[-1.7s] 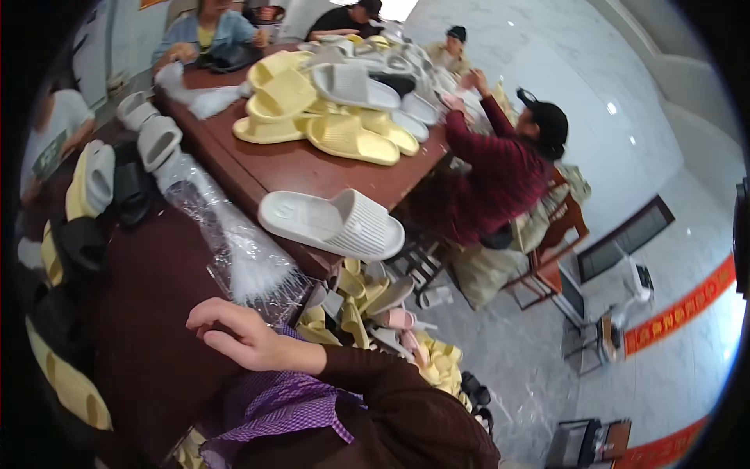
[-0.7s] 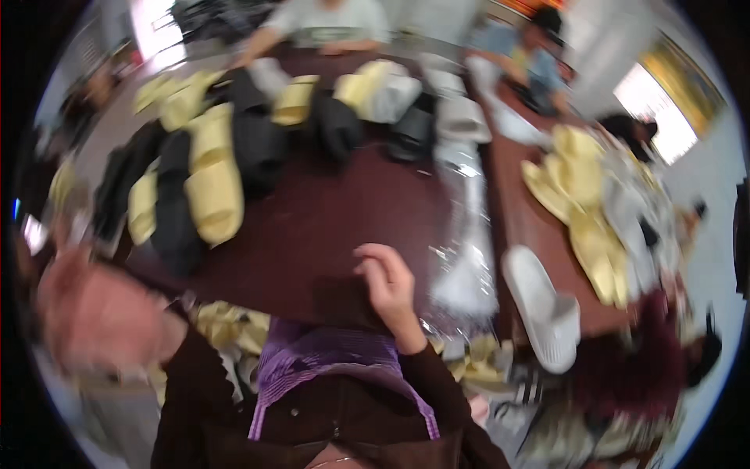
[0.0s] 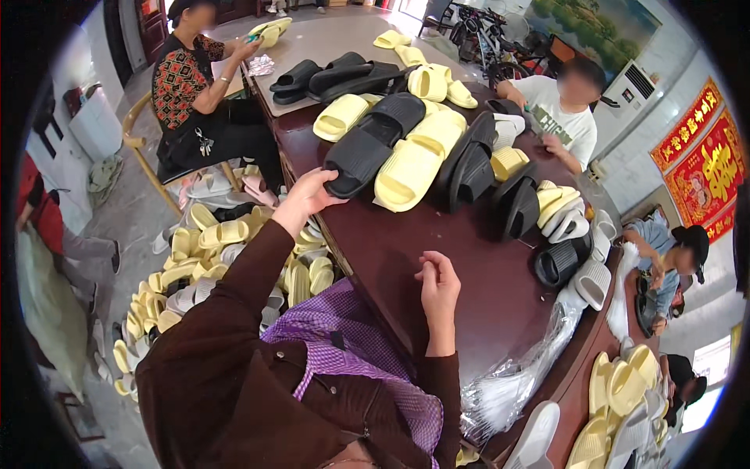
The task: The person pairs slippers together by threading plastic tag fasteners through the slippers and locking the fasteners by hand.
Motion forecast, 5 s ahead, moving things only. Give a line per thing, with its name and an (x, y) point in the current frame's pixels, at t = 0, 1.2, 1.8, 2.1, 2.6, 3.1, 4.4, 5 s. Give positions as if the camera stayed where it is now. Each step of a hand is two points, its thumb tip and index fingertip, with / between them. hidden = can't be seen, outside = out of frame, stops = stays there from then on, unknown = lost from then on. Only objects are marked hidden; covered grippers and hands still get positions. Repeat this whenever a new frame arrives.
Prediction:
black ribbed slipper: (359, 158) (458, 288) (422, 302) (435, 325) (448, 324) (479, 362) (466, 303) (466, 303)
black ribbed slipper: (391, 121) (483, 205) (427, 225) (434, 236) (407, 232) (409, 223) (436, 255) (436, 255)
left hand: (336, 170)/(341, 165) (411, 226)/(422, 225) (407, 190)/(419, 196) (412, 195)/(425, 203) (403, 195)/(413, 197) (441, 160)/(446, 155) (475, 414)/(480, 412) (474, 424)/(476, 417)
right hand: (428, 263)/(426, 254) (472, 323)/(492, 305) (437, 356)/(455, 342) (456, 365)/(472, 353) (460, 365)/(471, 357) (538, 380)/(547, 370) (473, 441)/(482, 439) (498, 429)/(501, 424)

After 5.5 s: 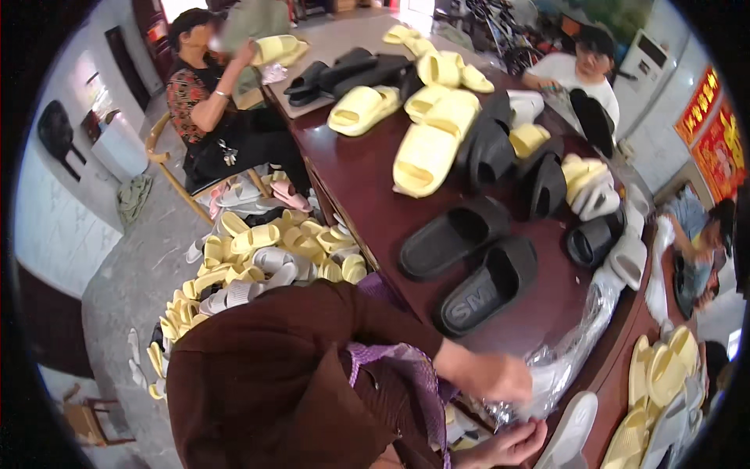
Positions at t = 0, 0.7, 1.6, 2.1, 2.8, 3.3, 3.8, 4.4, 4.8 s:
thin plastic tag fastener: hidden (498, 310) (482, 292) (473, 281) (456, 297) (468, 296) (499, 274) (504, 271) (495, 279)
left hand: (512, 404)/(515, 399) (448, 255)/(457, 255) (416, 204)/(424, 205) (463, 282)/(468, 287) (424, 293)/(417, 286) (433, 303)/(429, 300) (476, 283)/(468, 282) (490, 281)/(487, 281) (479, 284)/(476, 280)
right hand: (534, 423)/(543, 418) (524, 376)/(543, 362) (512, 334)/(519, 321) (493, 272)/(490, 268) (517, 287)/(510, 291) (515, 292)/(515, 292) (554, 251)/(559, 252) (535, 252)/(542, 257) (545, 255)/(550, 259)

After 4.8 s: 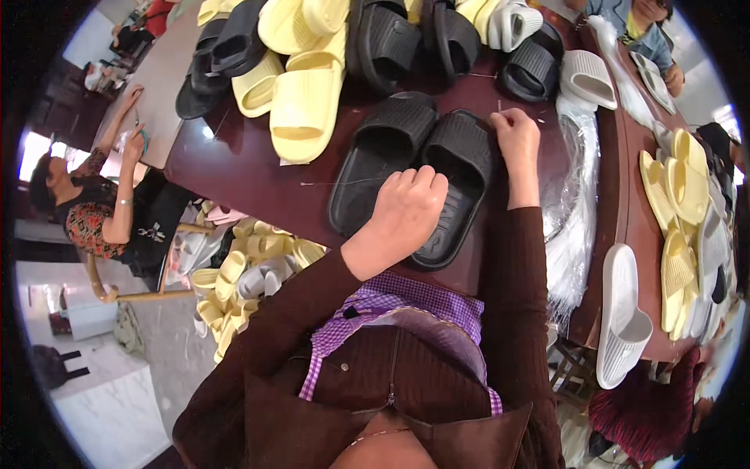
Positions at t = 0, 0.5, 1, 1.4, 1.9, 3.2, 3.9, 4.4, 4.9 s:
black ribbed slipper: (377, 155) (377, 155) (377, 155) (377, 155) (404, 155) (393, 173) stops
thin plastic tag fastener: (455, 174) (451, 186) (426, 164) (421, 151) hidden (494, 103) (474, 103) stops
left hand: (440, 193)/(433, 193) (425, 216)/(418, 213) (397, 157)/(399, 149) (403, 150)/(408, 143) (382, 133)/(391, 124) (469, 97)/(470, 100) (469, 102)/(473, 102) (470, 104)/(470, 105) (466, 106)/(466, 103)
right hand: (493, 115)/(500, 115) (487, 109)/(486, 113) (480, 109)/(479, 109) (429, 93)/(424, 83) (464, 94)/(466, 91) (497, 112)/(497, 107) (479, 116)/(480, 114) stops

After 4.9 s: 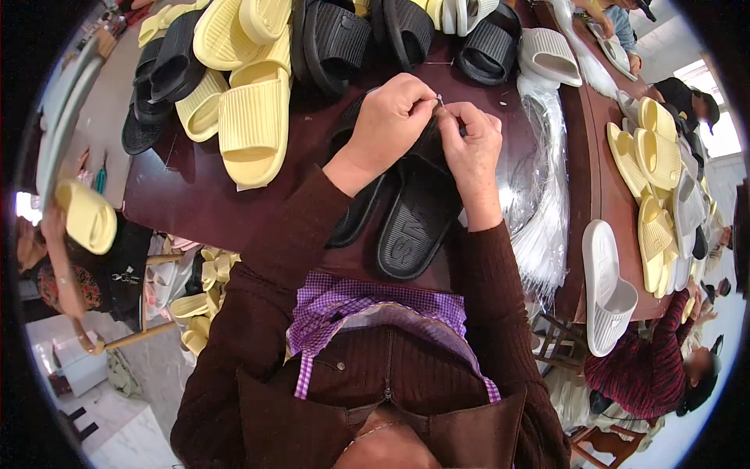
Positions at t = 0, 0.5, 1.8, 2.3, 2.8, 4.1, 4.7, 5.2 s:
black ribbed slipper: (420, 205) (420, 205) (420, 205) (452, 145) (617, 149) (667, 254) (658, 256) (658, 256)
black ribbed slipper: (357, 193) (357, 193) (357, 193) (377, 160) (594, 91) (628, 229) (625, 221) (625, 221)
yellow ribbed slipper: (253, 132) (253, 132) (253, 132) (253, 132) (253, 132) (274, 132) (289, 91) (395, 75)
yellow ribbed slipper: (261, 73) (261, 73) hidden hidden hidden (281, 73) (306, 113) (326, 106)
left hand: (428, 101)/(428, 98) (430, 106)/(433, 101) (170, 371)/(146, 167) outside/(164, 349) (237, 130)/(252, 75) (254, 156)/(256, 139) (264, 123)/(280, 119) (282, 141)/(298, 127)
right hand: (440, 112)/(444, 112) (441, 114)/(445, 116) (391, 186)/(397, 148) (399, 146)/(410, 143) (641, 137)/(642, 130) (684, 227)/(685, 210) (352, 146)/(322, 116) (454, 96)/(442, 85)

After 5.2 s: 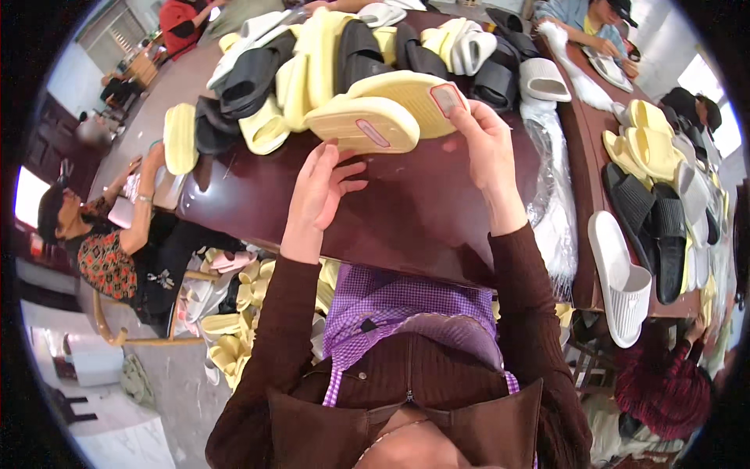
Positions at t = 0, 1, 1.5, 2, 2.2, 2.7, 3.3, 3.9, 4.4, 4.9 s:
yellow ribbed slipper: (412, 96) (466, 144) (461, 157) (459, 164) (464, 164) (486, 114) (463, 108) (439, 136) (423, 175) (428, 187)
yellow ribbed slipper: (363, 124) (400, 146) (408, 149) (405, 155) (405, 157) (345, 155) (402, 185) (387, 150) stops
white red-bordered sticker label: (448, 100) (495, 132) (501, 129) (495, 135) (501, 132) (558, 135) (543, 127) (539, 131) (514, 171) (514, 186)
left hand: (331, 145)/(342, 141) (341, 154)/(327, 141) (338, 160)/(344, 152) (333, 165)/(349, 155) (315, 166)/(331, 153) (256, 167)/(266, 150) (338, 160)/(333, 141) (358, 140)/(364, 122) (350, 176)/(351, 151) (353, 188)/(354, 166)
right hand: (455, 107)/(446, 101) (498, 139)/(487, 144) (505, 141)/(494, 142) (502, 144)/(493, 142) (510, 143)/(500, 139) (555, 143)/(549, 136) (542, 136)/(538, 125) (542, 143)/(545, 130) (537, 164)/(537, 155) (525, 173)/(522, 171)

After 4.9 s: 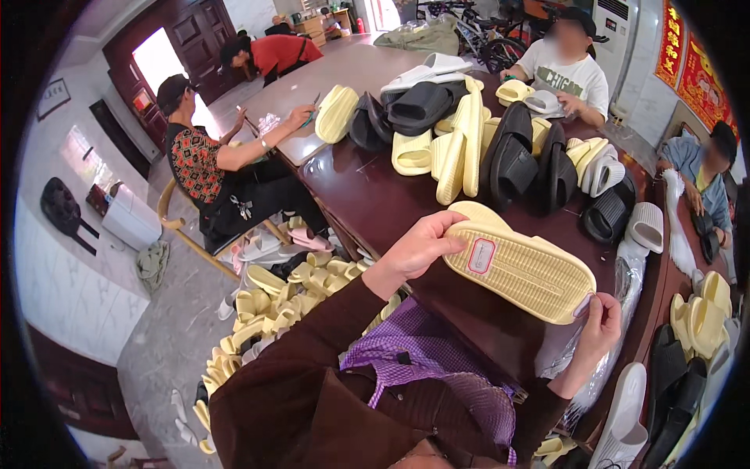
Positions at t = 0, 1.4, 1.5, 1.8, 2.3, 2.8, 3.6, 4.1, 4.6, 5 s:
yellow ribbed slipper: (519, 272) (531, 280) (530, 275) (521, 288) stops
yellow ribbed slipper: (483, 218) (483, 218) (483, 218) (483, 218) (483, 218) (483, 218) (483, 218) (483, 218) (483, 218) (502, 219)
white red-bordered sticker label: (582, 306) (584, 306) (586, 305) (562, 315) (538, 325) (510, 334) (501, 381) (489, 381) (506, 415) hidden
left hand: (465, 241)/(473, 224) (480, 274)/(488, 254) (480, 271)/(488, 251) (467, 293)/(481, 280) (504, 342)/(516, 313) (498, 334)/(515, 328) (500, 379)/(505, 379) (488, 381)/(493, 380) (514, 375)/(526, 366) (452, 215)/(454, 204)
right hand: (596, 299)/(594, 296) (595, 306)/(598, 297) (596, 305)/(600, 296) (572, 312)/(579, 301) (524, 317)/(531, 313) (524, 330)/(529, 324) (506, 382)/(501, 382) (490, 385)/(483, 383) (511, 417)/(513, 417) (521, 428)/(524, 420)

